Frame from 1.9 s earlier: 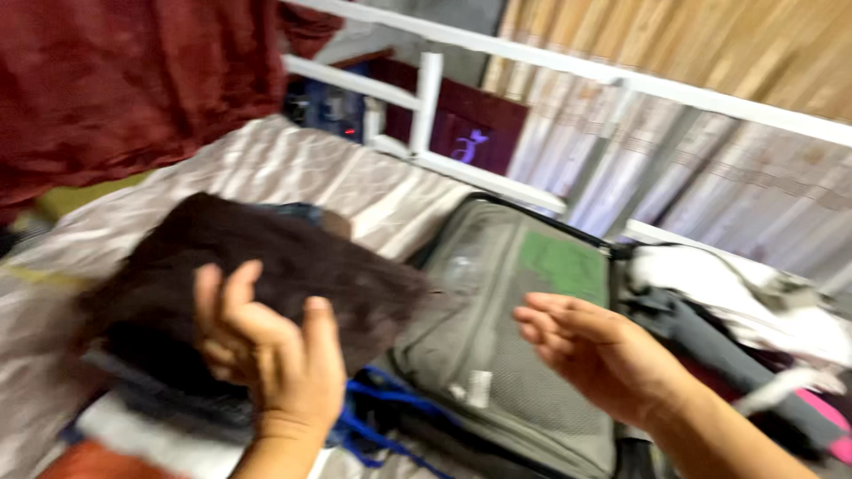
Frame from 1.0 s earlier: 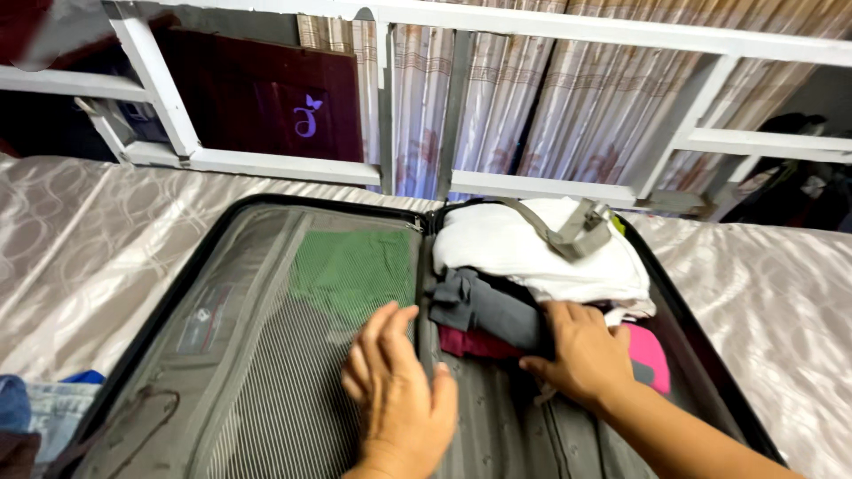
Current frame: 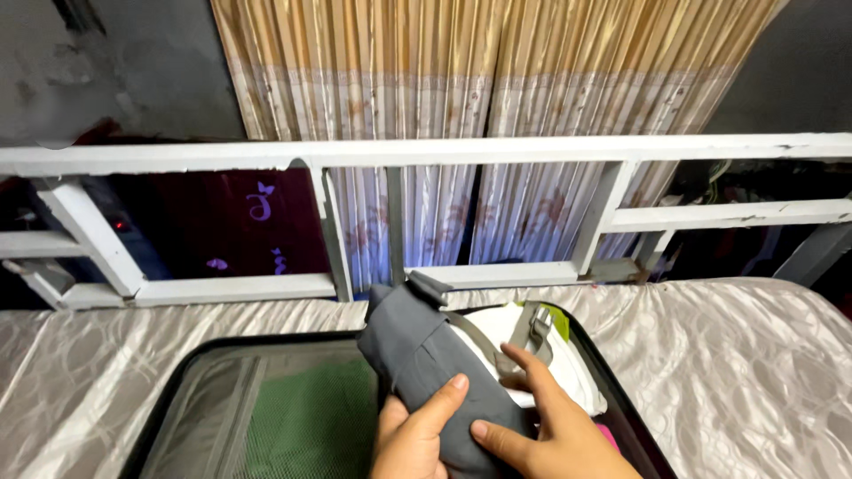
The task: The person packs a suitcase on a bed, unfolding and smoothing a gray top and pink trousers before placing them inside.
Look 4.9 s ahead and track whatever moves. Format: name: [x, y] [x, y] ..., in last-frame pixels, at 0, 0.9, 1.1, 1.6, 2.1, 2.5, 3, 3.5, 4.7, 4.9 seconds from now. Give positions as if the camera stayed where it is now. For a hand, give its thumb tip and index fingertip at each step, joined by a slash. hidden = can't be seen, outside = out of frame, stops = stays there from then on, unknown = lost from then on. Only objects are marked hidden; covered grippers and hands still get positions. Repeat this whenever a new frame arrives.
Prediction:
gray top with bow: [442, 379] [587, 342] [580, 363] [574, 428] outside outside outside [619, 451] outside outside
left hand: [453, 374]/[440, 359] [516, 344]/[505, 325] [495, 347]/[497, 325] [437, 354]/[447, 328] [405, 360]/[432, 336] [361, 372]/[398, 341] [352, 331]/[397, 319] [368, 239]/[404, 233] [576, 329]/[583, 362] [586, 341]/[567, 373]
right hand: [474, 430]/[500, 346] [676, 345]/[612, 335] [684, 368]/[615, 347] [687, 384]/[629, 367] [728, 376]/[690, 348] [719, 369]/[687, 342] [730, 330]/[696, 306] [728, 235]/[706, 217] [563, 339]/[540, 321] [555, 444]/[511, 392]

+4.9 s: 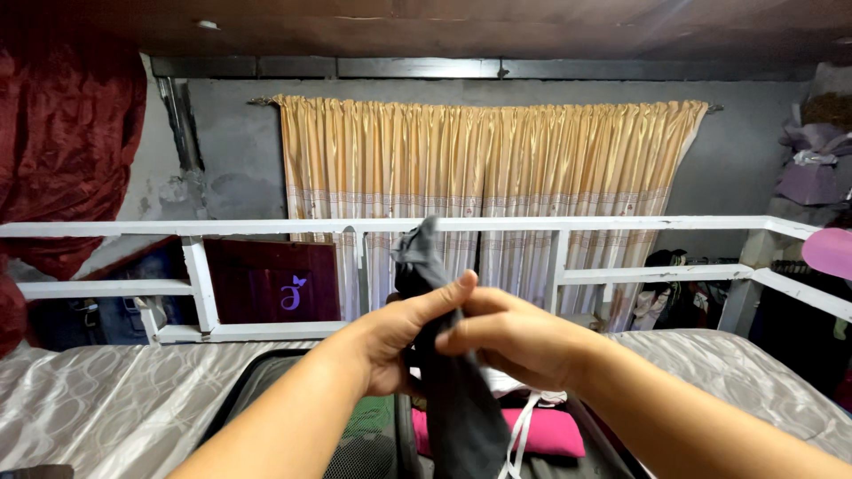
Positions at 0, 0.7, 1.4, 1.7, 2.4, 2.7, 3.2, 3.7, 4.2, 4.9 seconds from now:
gray top with bow: [455, 373] [467, 351] [457, 328] [449, 348] [459, 360] [455, 359] [459, 383] [370, 385] outside outside
left hand: [461, 281]/[469, 324] [433, 294]/[463, 308] [343, 271]/[368, 281] [332, 288]/[356, 295] [352, 287]/[368, 296] [402, 272]/[411, 285] [415, 292]/[446, 302] [325, 332]/[364, 331] [144, 438]/[195, 416] outside
right hand: [447, 338]/[424, 322] [561, 323]/[499, 357] [567, 263]/[559, 258] [560, 272]/[555, 268] [548, 263]/[544, 265] [491, 262]/[497, 259] [435, 299]/[415, 283] [412, 377]/[401, 368] [322, 475]/[312, 470] outside

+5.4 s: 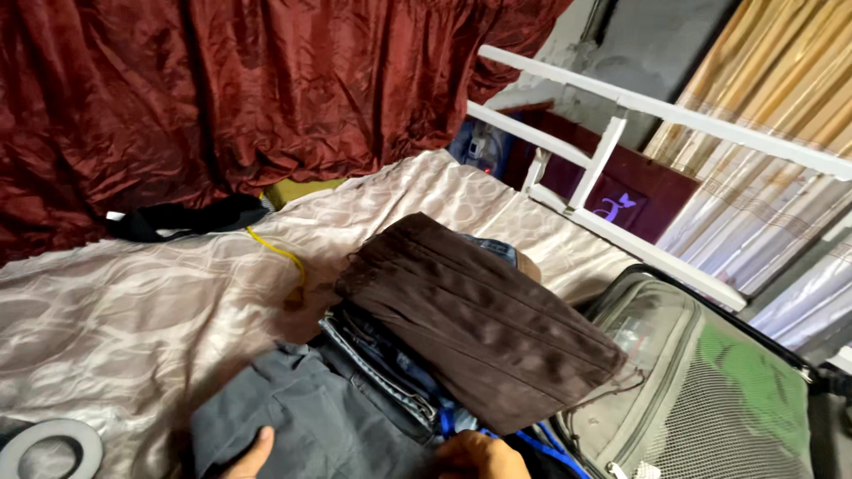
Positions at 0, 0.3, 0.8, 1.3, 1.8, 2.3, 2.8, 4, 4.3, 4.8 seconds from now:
gray top with bow: [313, 423] [302, 423] [264, 402] hidden hidden hidden hidden hidden hidden hidden
left hand: [271, 420]/[242, 413] [264, 436]/[200, 444] [427, 375]/[388, 330] [719, 411]/[704, 326] [766, 418]/[751, 334] [758, 451]/[754, 389] outside/[826, 443] outside outside outside
right hand: [469, 437]/[446, 452] [447, 472]/[446, 454] [544, 444]/[538, 441] outside outside outside outside outside outside outside

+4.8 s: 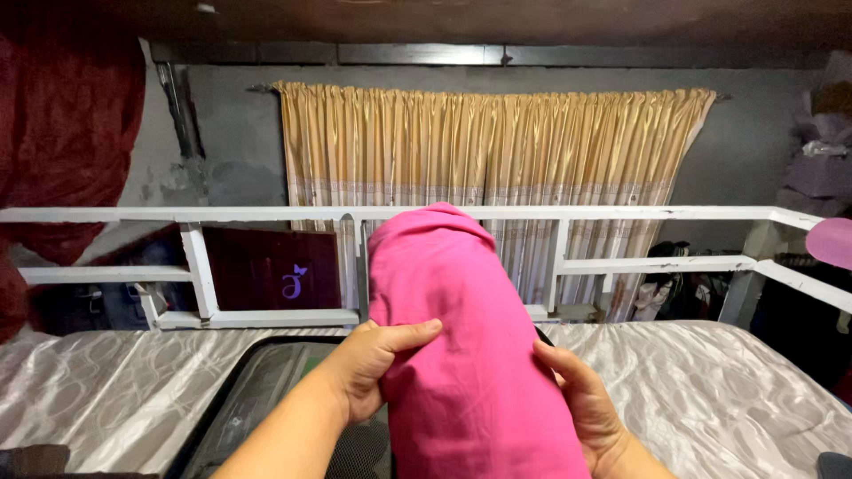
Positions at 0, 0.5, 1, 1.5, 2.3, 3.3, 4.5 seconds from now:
pink trousers: [473, 353] [455, 321] [455, 327] [512, 350] [479, 388] [455, 375] [423, 328]
left hand: [434, 326]/[444, 333] [395, 278]/[410, 279] [364, 268]/[385, 270] [415, 308]/[390, 315] [474, 337]/[501, 326] [432, 326]/[477, 306] [157, 270]/[210, 259]
right hand: [538, 344]/[493, 347] [553, 293]/[513, 276] [537, 264]/[519, 263] [497, 273]/[495, 263] [449, 286]/[449, 301] [444, 290]/[440, 289] [633, 221]/[619, 211]

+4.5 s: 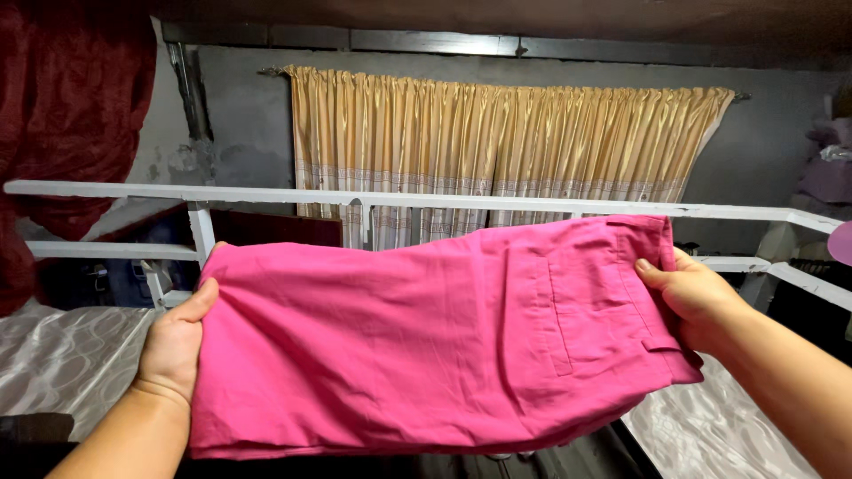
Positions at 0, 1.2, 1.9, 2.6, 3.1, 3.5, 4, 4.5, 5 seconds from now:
pink trousers: [446, 343] [473, 440] [468, 428] [437, 391] [439, 395] [448, 398] [427, 416] [427, 376] [430, 376]
left hand: [215, 279]/[258, 272] [336, 422]/[313, 404] [423, 340]/[452, 362] [406, 308]/[428, 313] [408, 312]/[455, 338] [374, 306]/[407, 327] [191, 245]/[214, 261] [77, 231]/[101, 250] [66, 244]/[91, 267]
right hand: [637, 257]/[623, 247] [558, 400]/[551, 384] [459, 394]/[433, 389] [471, 297]/[448, 339] [434, 331]/[419, 341] [482, 327]/[466, 347] [653, 256]/[634, 273] [785, 201]/[766, 222] [810, 220]/[793, 248]

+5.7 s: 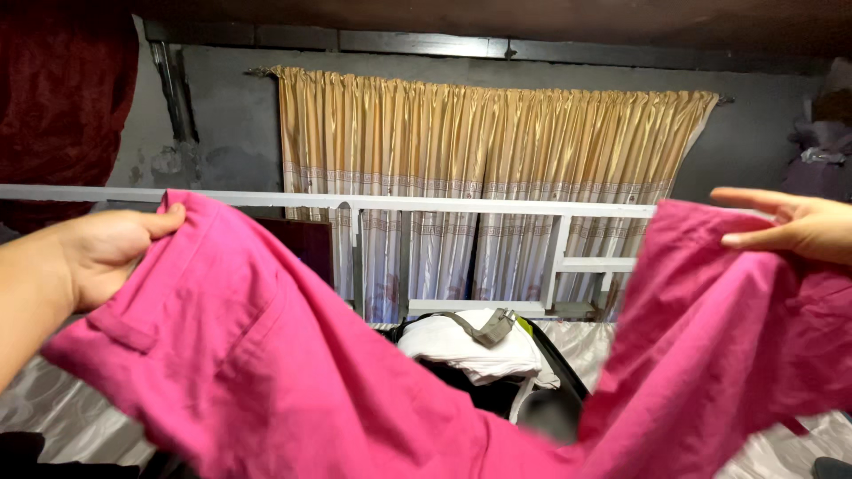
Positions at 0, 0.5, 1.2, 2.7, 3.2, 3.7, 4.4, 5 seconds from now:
pink trousers: [426, 419] [430, 415] [483, 426] [416, 418] [421, 383] [442, 363] [444, 320] [443, 333]
left hand: [187, 211]/[218, 238] [170, 256]/[202, 283] [347, 264]/[381, 280] [414, 285]/[454, 326] [413, 289]/[449, 316] [464, 247]/[471, 264] [343, 260]/[383, 221] [359, 295]/[379, 250]
right hand: [726, 239]/[713, 202] [762, 347]/[780, 369] [562, 281]/[556, 292] [439, 367]/[428, 267] [449, 329]/[443, 256] [462, 258]/[444, 260] [526, 182]/[508, 202] [525, 207]/[503, 214]

